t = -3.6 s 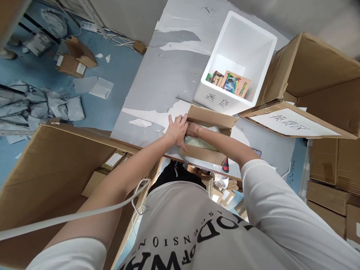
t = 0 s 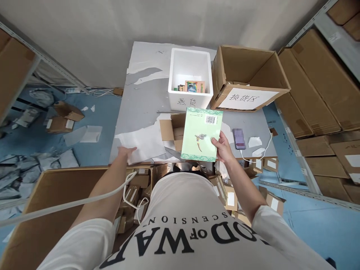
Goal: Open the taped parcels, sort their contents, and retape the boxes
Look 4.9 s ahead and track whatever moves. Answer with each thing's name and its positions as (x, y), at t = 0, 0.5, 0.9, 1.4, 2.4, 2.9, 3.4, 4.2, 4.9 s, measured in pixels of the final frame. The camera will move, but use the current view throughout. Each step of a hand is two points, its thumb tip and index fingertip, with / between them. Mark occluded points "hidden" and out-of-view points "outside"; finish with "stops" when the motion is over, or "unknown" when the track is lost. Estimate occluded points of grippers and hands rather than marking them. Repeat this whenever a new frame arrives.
green book: (201, 135) (201, 117) (193, 144) (199, 139) (206, 135) (199, 121) (202, 128) (197, 130) (197, 123)
right hand: (213, 138)/(212, 131) (211, 135)/(214, 123) (210, 144)/(207, 140) (217, 120)/(216, 116) (216, 117)/(207, 100) unknown

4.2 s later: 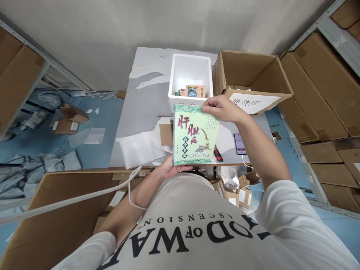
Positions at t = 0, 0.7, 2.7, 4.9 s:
opened brown cardboard box: (168, 133) (168, 133) (189, 133) hidden
green book: (195, 136) (195, 128) (190, 89) (190, 89)
red and black utility knife: (217, 154) (217, 154) (217, 154) (216, 123)
left hand: (182, 151)/(190, 153) (176, 144)/(182, 144) (175, 151)/(171, 140) unknown
right hand: (199, 109)/(206, 115) (207, 105)/(206, 107) (205, 145)/(205, 144) (215, 128)/(213, 121)

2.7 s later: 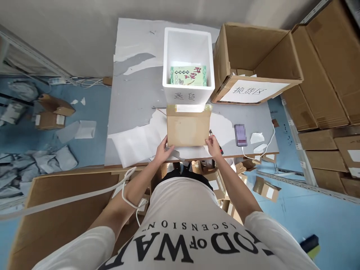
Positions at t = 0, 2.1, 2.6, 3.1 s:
opened brown cardboard box: (188, 127) hidden hidden (183, 119)
red and black utility knife: (217, 144) (218, 116) (176, 114) (177, 112)
right hand: (206, 140)/(206, 138) (217, 123)/(214, 114) (182, 116)/(172, 113) (182, 118)/(173, 113)

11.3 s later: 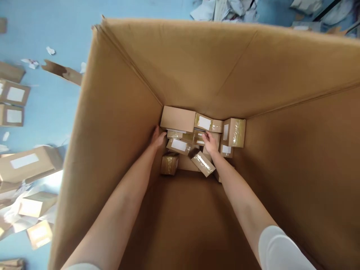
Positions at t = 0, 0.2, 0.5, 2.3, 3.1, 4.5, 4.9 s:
long taped parcel with white label: (178, 119) (178, 119) (178, 119) (226, 178) hidden outside outside
right hand: (202, 134)/(205, 131) (197, 133)/(199, 129) (190, 137)/(189, 128) (304, 212)/(283, 167) unknown

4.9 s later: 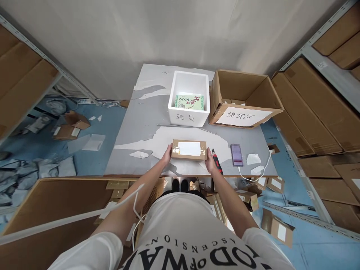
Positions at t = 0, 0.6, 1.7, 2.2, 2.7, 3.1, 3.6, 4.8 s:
left hand: (170, 145)/(175, 143) (173, 155)/(174, 154) (171, 160)/(172, 158) (172, 151)/(169, 159) (172, 159)/(172, 159) (169, 153)/(168, 159) (168, 162)/(169, 158) (174, 156)/(172, 150)

